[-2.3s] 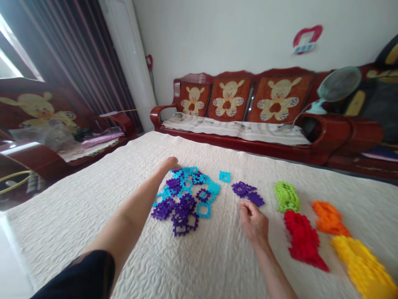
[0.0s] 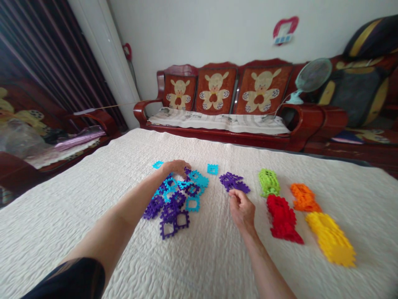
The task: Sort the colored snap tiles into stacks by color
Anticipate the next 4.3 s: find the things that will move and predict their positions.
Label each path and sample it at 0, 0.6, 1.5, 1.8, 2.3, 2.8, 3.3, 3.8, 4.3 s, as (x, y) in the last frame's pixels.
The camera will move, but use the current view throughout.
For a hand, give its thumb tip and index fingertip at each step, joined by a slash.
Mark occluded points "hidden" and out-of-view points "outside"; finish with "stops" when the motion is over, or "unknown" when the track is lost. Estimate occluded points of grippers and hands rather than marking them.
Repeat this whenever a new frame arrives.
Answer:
purple triangle tile: (187, 171) (186, 174) (220, 182) (212, 192) (210, 189) (210, 189) hidden hidden hidden
bunch of purple tiles: (234, 183) (234, 183) (234, 183) (234, 183) (234, 183) (235, 184) (220, 184) (196, 176) (188, 174)
left hand: (184, 180)/(190, 170) (184, 178)/(189, 172) (220, 179)/(220, 175) (213, 176)/(209, 171) (171, 174)/(171, 170) (242, 192)/(240, 179) (235, 193)/(229, 184) (211, 182)/(207, 176) (201, 191)/(201, 185)
right hand: (233, 196)/(230, 193) (233, 196)/(230, 193) (239, 215)/(233, 209) stops

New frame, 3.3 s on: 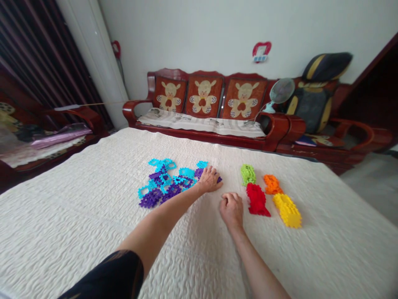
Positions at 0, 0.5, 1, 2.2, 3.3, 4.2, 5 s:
bunch of purple tiles: (210, 176) (191, 170) (186, 168) stops
left hand: (222, 183)/(218, 177) (203, 175)/(199, 171) (195, 183)/(195, 178) (169, 161)/(168, 160) (191, 163)/(193, 161) (172, 168)/(172, 161) (169, 174)/(174, 168)
right hand: (226, 200)/(222, 198) (226, 199)/(222, 198) (226, 199)/(222, 198) (182, 185)/(181, 179) (202, 176)/(204, 168) (188, 188)/(190, 176) (198, 187)/(194, 179)

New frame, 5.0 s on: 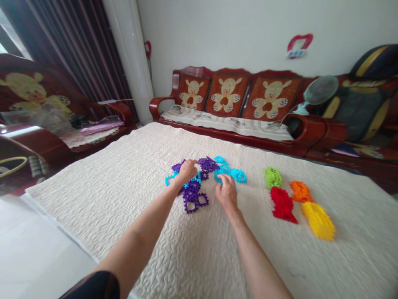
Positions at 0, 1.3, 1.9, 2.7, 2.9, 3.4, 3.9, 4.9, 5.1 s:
left hand: (193, 168)/(197, 163) (220, 171)/(220, 169) (225, 159)/(220, 161) unknown
right hand: (222, 183)/(217, 175) (235, 184)/(235, 177) unknown

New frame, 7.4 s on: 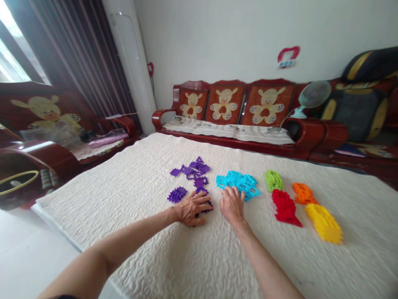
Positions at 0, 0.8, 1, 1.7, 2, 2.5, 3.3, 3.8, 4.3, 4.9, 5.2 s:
pile of light blue tiles: (238, 183) (238, 183) (238, 183) (238, 181) (236, 183) (237, 185) (237, 186) (236, 188) (239, 190) (239, 192) (238, 194)
left hand: (205, 223)/(212, 208) (198, 224)/(204, 209) (201, 199)/(202, 189) (223, 174)/(223, 170) (220, 173)/(219, 171) (234, 172)/(235, 170) (231, 175)/(232, 176) (229, 173)/(231, 176) (234, 175)/(235, 178) (237, 179)/(240, 175) (238, 178)/(241, 177)
right hand: (225, 196)/(221, 193) (224, 196)/(222, 195) (225, 197)/(222, 196) (240, 190)/(241, 183) (243, 187)/(250, 181) (243, 186)/(252, 180) (244, 185)/(248, 180) (242, 179)/(244, 174) (245, 183)/(246, 178) (243, 182)/(245, 177) (241, 184)/(242, 179)

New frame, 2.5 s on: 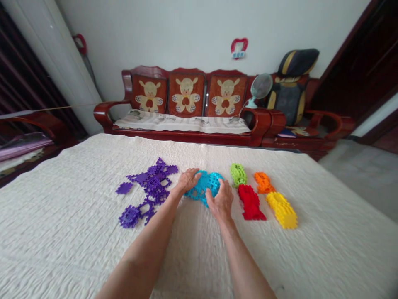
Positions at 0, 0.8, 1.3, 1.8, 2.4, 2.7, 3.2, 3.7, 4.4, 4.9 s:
pile of light blue tiles: (205, 186) (204, 189) (203, 190) (205, 193) (206, 194) (205, 197) (202, 199) stops
left hand: (199, 173)/(201, 169) (196, 178)/(198, 178) (193, 176)/(197, 178) (199, 177)/(201, 180) (203, 180)/(206, 174) (203, 180)/(207, 176) (198, 173)/(199, 173) stops
right hand: (209, 188)/(218, 178) (210, 189)/(214, 181) (208, 179)/(210, 173) (211, 183)/(212, 178) (210, 183)/(211, 175) (207, 185)/(209, 179) (208, 190)/(208, 180) (209, 190)/(207, 178) (214, 178)/(211, 170) (218, 174)/(212, 166)

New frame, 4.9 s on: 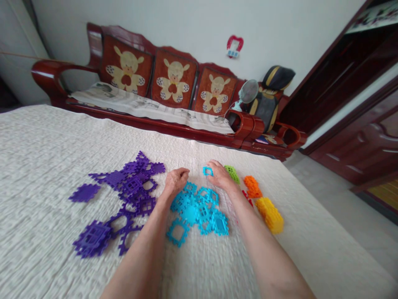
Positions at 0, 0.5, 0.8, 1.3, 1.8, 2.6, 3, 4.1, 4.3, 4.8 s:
light blue square frame tile: (211, 196) (211, 196) (212, 191) (208, 169) stops
light blue square frame tile: hidden hidden hidden (205, 195) (205, 195) (204, 195) (209, 176) (207, 170) stops
right hand: (211, 177)/(205, 167) (214, 202)/(208, 192) (216, 198)/(206, 185) (210, 174)/(206, 166) (209, 176)/(205, 167) (204, 201)/(202, 190) (209, 182)/(208, 171) (209, 175)/(204, 164) (209, 175)/(204, 161) (207, 192)/(202, 186)

